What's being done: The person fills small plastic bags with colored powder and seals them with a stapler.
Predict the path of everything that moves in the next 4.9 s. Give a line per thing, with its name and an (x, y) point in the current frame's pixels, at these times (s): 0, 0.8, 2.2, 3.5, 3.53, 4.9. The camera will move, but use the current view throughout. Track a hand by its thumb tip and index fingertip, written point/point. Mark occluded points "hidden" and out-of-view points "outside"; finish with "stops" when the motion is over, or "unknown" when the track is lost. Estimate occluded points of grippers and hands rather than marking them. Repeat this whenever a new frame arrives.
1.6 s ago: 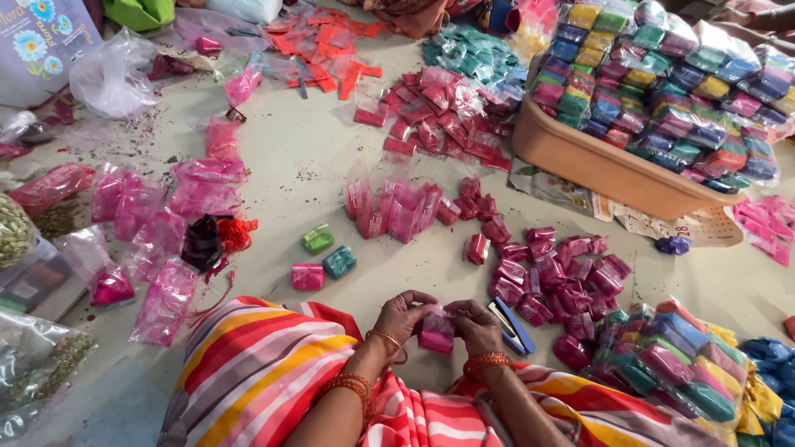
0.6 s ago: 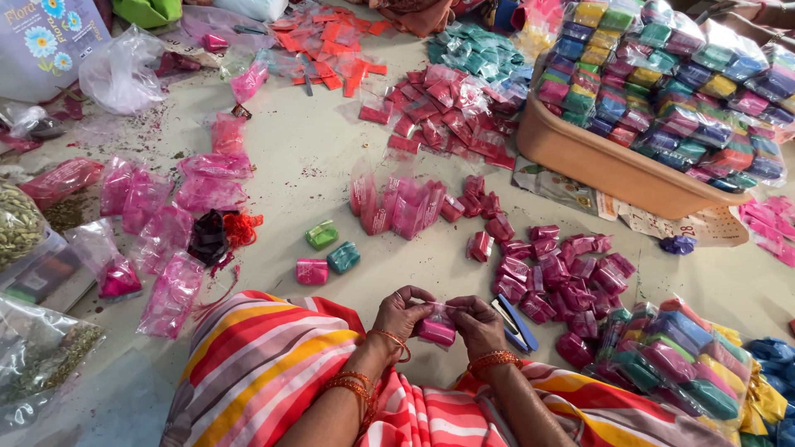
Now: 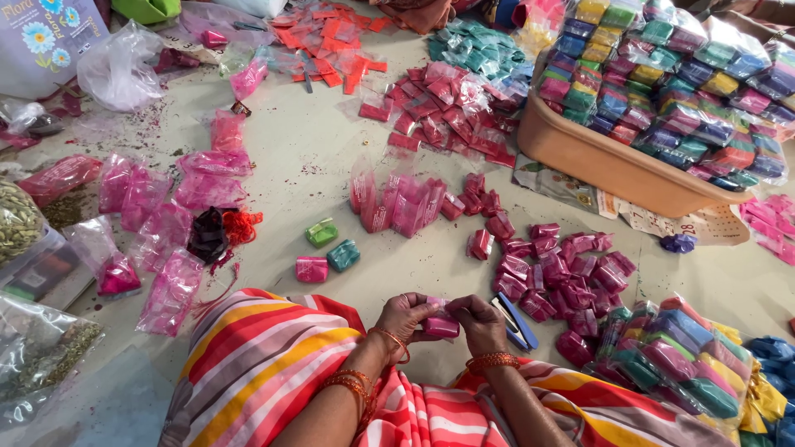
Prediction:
blue stapler: (515, 323) (515, 323) (515, 323) (445, 318) (444, 318) (487, 332)
left hand: (436, 303)/(437, 305) (430, 309)/(440, 305) (428, 323)/(430, 318) (431, 321)/(435, 316) (430, 320)/(434, 316) (388, 309)/(376, 293)
right hand: (454, 310)/(451, 307) (464, 305)/(458, 301) (438, 325)/(446, 320) (441, 333)/(443, 308) (440, 333)/(443, 309) (520, 258)/(526, 244)

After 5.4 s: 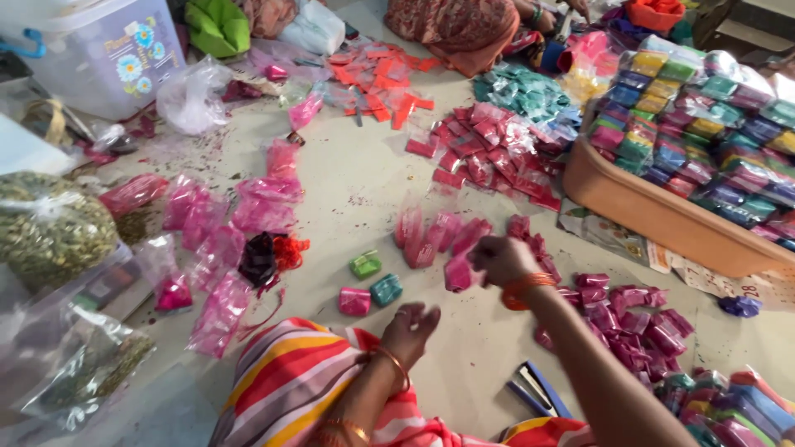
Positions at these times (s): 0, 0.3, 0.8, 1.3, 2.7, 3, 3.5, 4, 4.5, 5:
small bag of magenta powder: (461, 269) (460, 307) (508, 297) (471, 345) (513, 386) (515, 387) (513, 382) (494, 374) (474, 343) (473, 344)
left hand: (437, 311)/(424, 308) (431, 297)/(450, 297) (431, 327)/(425, 319) (444, 310)/(464, 314) (495, 362)/(496, 360) (507, 365)/(512, 357) (505, 360)/(512, 357) (477, 337)/(488, 339) (452, 322)/(463, 324) (451, 318)/(461, 321)
right hand: (471, 255)/(473, 256) (489, 270)/(485, 281) (522, 297)/(517, 290) (513, 345)/(506, 335) (515, 344)/(522, 337) (519, 339)/(524, 332) (523, 331)/(523, 317) (510, 352)/(510, 334) (479, 365)/(500, 347) (480, 370)/(499, 344)

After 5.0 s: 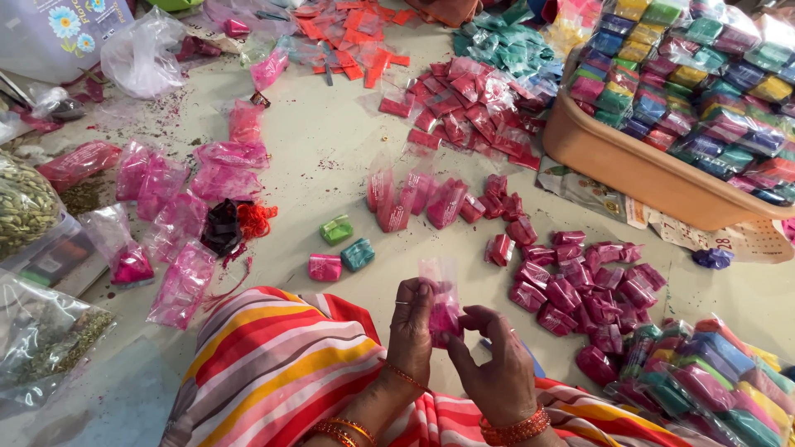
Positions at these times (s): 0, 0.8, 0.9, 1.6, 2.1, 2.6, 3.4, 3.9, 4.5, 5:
small bag of magenta powder: (443, 312) (441, 319) (442, 318) (460, 327) (461, 329) (456, 326) stops
left hand: (422, 287)/(433, 290) (418, 283)/(431, 283) (419, 283)/(431, 284) (460, 308)/(464, 298) (469, 330)/(471, 322) (450, 315)/(446, 311) (440, 325)/(439, 319) (433, 322)/(445, 310) (438, 318)/(441, 312) (431, 318)/(439, 313)
right hand: (451, 337)/(470, 311) (463, 337)/(462, 327) (459, 340)/(457, 328) (478, 318)/(479, 317) (479, 321)/(478, 314) (466, 325)/(473, 317) (467, 330)/(472, 323) (468, 328)/(471, 321) (460, 328)/(469, 316) (467, 327)/(466, 323)

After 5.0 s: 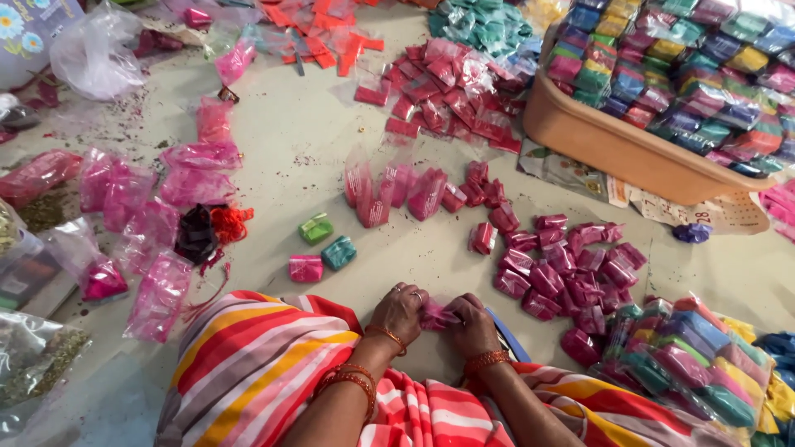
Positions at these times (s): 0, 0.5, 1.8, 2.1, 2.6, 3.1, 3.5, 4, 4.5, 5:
small bag of magenta powder: (436, 317) (435, 313) (420, 344) (445, 317) (438, 318) (434, 319) (442, 318) stops
left hand: (414, 309)/(421, 304) (429, 310)/(432, 299) (444, 313)/(455, 315) (430, 293)/(437, 289) (439, 303)/(434, 303) (433, 295)/(435, 295) (425, 277)/(432, 295) (433, 296)/(434, 295) stops
right hand: (450, 316)/(448, 312) (445, 312)/(448, 305) (444, 322)/(439, 318) (452, 296)/(453, 292) (460, 288)/(457, 287) (449, 298)/(447, 293) (457, 299)/(452, 293) (462, 291)/(451, 281) (459, 297)/(456, 293) (464, 295)/(457, 289)

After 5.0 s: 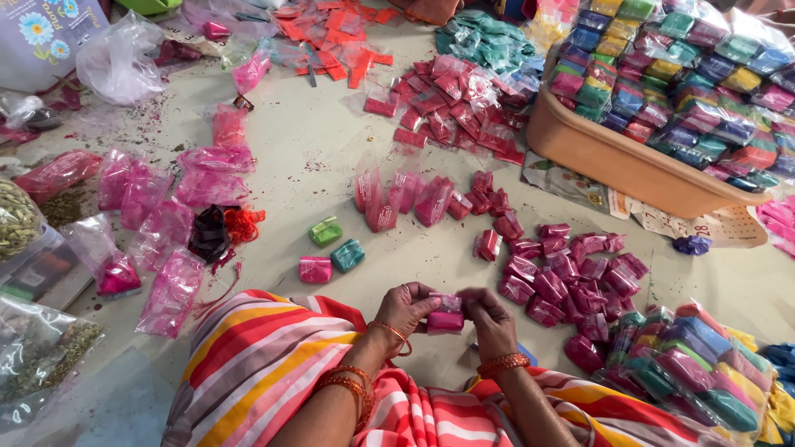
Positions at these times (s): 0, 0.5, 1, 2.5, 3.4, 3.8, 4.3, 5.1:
blue stapler: (525, 354) (525, 354) (525, 354) (484, 330) (441, 314) (483, 309) (499, 331) (499, 331)
small bag of magenta powder: (445, 318) (447, 315) (440, 313) (437, 316) (434, 322) (444, 311) (446, 271) (451, 201)
small bag of magenta powder: (434, 201) (434, 201) (434, 201) (434, 201) (434, 201) (434, 201) (434, 201) (458, 278)
left hand: (439, 299)/(439, 298) (435, 293)/(441, 295) (438, 298)/(441, 299) (426, 311)/(428, 306) (428, 312)/(436, 309) (425, 307)/(435, 303) (422, 313)/(408, 265) (416, 312)/(411, 294)
right hand: (470, 301)/(463, 294) (465, 306)/(463, 299) (462, 314)/(453, 306) (472, 353)/(498, 299) (449, 327)/(450, 310) (462, 321)/(492, 272) (521, 234)/(520, 219) (475, 267)/(468, 265)

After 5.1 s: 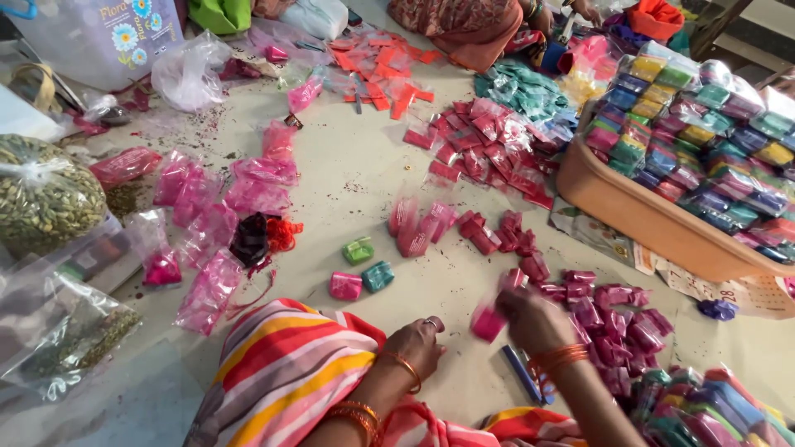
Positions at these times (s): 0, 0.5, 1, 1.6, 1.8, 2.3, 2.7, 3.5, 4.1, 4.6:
small bag of magenta powder: (489, 319) (468, 348) (477, 350) (471, 360) (470, 363) (482, 373) (491, 380) (474, 353) (479, 372) (479, 378)
left hand: (443, 348)/(438, 329) (442, 304)/(471, 322) (458, 363)/(454, 314) (457, 332)/(462, 318) (468, 329)/(480, 329) (480, 351)/(490, 345) (492, 364)/(496, 361) (464, 328)/(476, 322) (466, 331)/(489, 325) (467, 336)/(494, 329)
right hand: (508, 310)/(501, 307) (516, 351)/(507, 341) (498, 343)/(501, 337) (492, 347)/(486, 344) (507, 344)/(504, 336) (505, 343)/(512, 336) (500, 338)/(509, 334) (498, 348)/(505, 331) (523, 324)/(530, 298) (498, 343)/(505, 317)

